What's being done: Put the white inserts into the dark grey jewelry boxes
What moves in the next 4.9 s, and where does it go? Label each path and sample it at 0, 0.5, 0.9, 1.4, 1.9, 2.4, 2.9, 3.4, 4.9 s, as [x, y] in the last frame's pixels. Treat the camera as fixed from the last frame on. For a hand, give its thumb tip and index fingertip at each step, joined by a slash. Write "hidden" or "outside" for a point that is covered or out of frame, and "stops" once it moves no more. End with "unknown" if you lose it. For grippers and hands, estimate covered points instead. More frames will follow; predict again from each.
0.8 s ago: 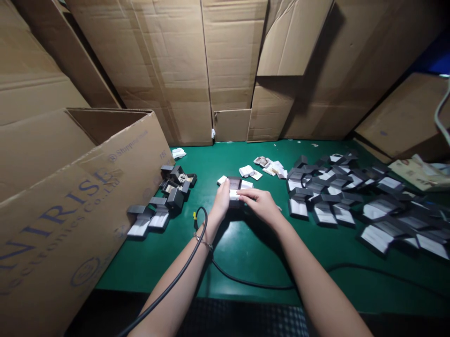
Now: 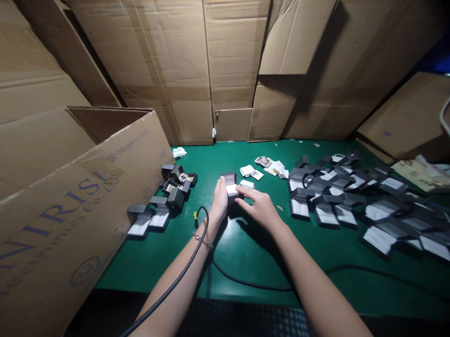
dark grey jewelry box with white insert: [231, 186] [233, 185] [236, 184] [237, 184] [239, 182] [241, 183] [263, 200] [321, 243] [341, 237]
right hand: [239, 199]/[233, 190] [244, 196]/[237, 188] [244, 198]/[234, 184] [247, 198]/[235, 189] [250, 198]/[237, 188] [251, 198]/[236, 188] [273, 214]/[259, 205] [315, 250]/[311, 243] [337, 242]/[340, 229]

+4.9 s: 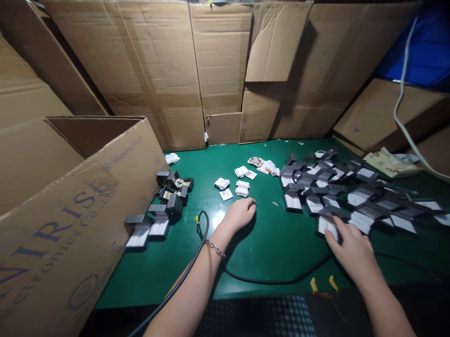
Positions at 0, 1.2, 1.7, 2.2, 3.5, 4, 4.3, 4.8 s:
dark grey jewelry box with white insert: [330, 224] [345, 224] stops
dark grey jewelry box: [174, 206] [174, 206] [179, 200] [238, 188] [234, 188] stops
right hand: [328, 229]/[329, 217] [237, 198]/[229, 193] [179, 213]/[173, 203] [241, 187]/[237, 170] [241, 231]/[234, 228] [256, 173]/[258, 170] [249, 188]/[246, 183] [254, 186]/[255, 183]

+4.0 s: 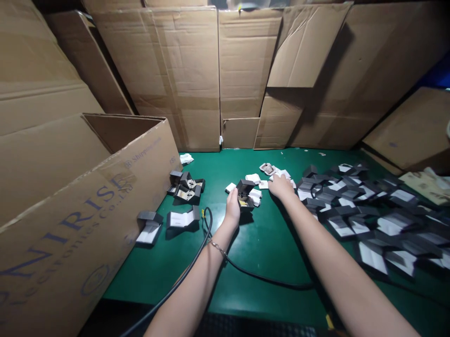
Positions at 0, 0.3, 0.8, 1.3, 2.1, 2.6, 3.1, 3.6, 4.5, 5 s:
dark grey jewelry box: [245, 194] [244, 193] [242, 193] [242, 193] [242, 191] [251, 194] [254, 195] stops
white folded insert: hidden [262, 193] [270, 193] [271, 194] [262, 191] [253, 197] [254, 199] stops
right hand: [270, 181]/[272, 178] [260, 197]/[258, 191] [266, 195]/[268, 192] [278, 196]/[272, 191] [265, 187]/[263, 187] [256, 191]/[258, 190] [256, 192]/[260, 195] [257, 193]/[260, 197] [255, 193]/[258, 197] [259, 194]/[260, 199]

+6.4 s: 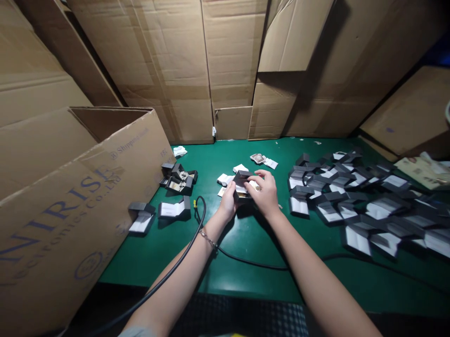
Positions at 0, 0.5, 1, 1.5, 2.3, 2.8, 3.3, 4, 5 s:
dark grey jewelry box: [242, 184] [242, 186] [247, 186] [243, 189] [244, 187] [239, 192] [244, 189] [218, 178] [227, 180]
white folded insert: [241, 188] [242, 189] [244, 191] hidden hidden hidden hidden [217, 177] hidden
left hand: [234, 182]/[240, 180] [238, 181]/[240, 179] [243, 183]/[245, 180] [247, 194]/[247, 186] [250, 199]/[247, 185] unknown
right hand: [248, 183]/[248, 182] [249, 186]/[245, 186] [245, 184]/[245, 181] [249, 189]/[242, 185] [247, 187]/[242, 183] [240, 192]/[236, 186] [238, 191]/[238, 188] [251, 181]/[250, 177] [252, 183]/[254, 168]

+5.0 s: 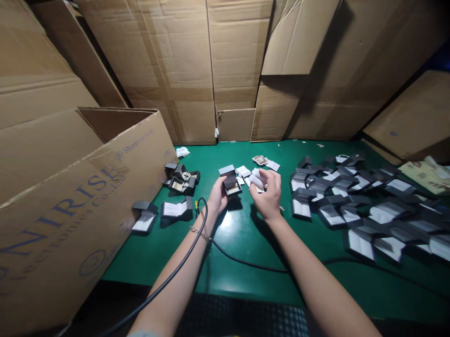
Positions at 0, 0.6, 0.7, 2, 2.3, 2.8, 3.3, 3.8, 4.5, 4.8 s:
dark grey jewelry box: [230, 181] [234, 181] [232, 183] [238, 184] [240, 185] [240, 186] [235, 183] [237, 183] [239, 185] [241, 185]
white folded insert: [257, 180] [244, 186] [245, 183] [240, 191] [239, 192] [239, 193] [235, 190] [240, 189] [242, 194] [242, 195]
left hand: [226, 176]/[232, 175] [231, 178]/[238, 179] [229, 177]/[236, 178] [234, 180]/[238, 180] [235, 182]/[239, 183] [237, 184]/[239, 184] [232, 180]/[236, 182] [236, 183]/[236, 177] [240, 182]/[238, 178] [240, 182]/[239, 178]
right hand: [254, 184]/[257, 170] [239, 192]/[243, 181] [241, 190]/[246, 180] [241, 197]/[246, 191] [242, 199]/[246, 195] [239, 201]/[244, 195] [236, 196]/[229, 188] [244, 185]/[241, 187] [244, 185]/[241, 186] [245, 186]/[244, 191]

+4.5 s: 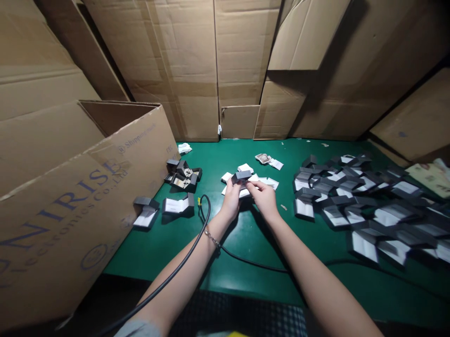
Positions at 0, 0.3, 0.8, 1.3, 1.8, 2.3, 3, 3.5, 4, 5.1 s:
left hand: [243, 180]/[241, 176] [243, 180]/[241, 175] [246, 182]/[245, 178] [237, 178]/[242, 174] [232, 173]/[245, 174] [234, 174]/[246, 173] [226, 175]/[238, 174] [221, 175]/[235, 175] [221, 175]/[232, 176] [227, 174]/[241, 175]
right hand: [247, 183]/[244, 184] [247, 184]/[247, 189] [251, 187]/[252, 192] [247, 183]/[248, 182] [244, 187]/[239, 186] stops

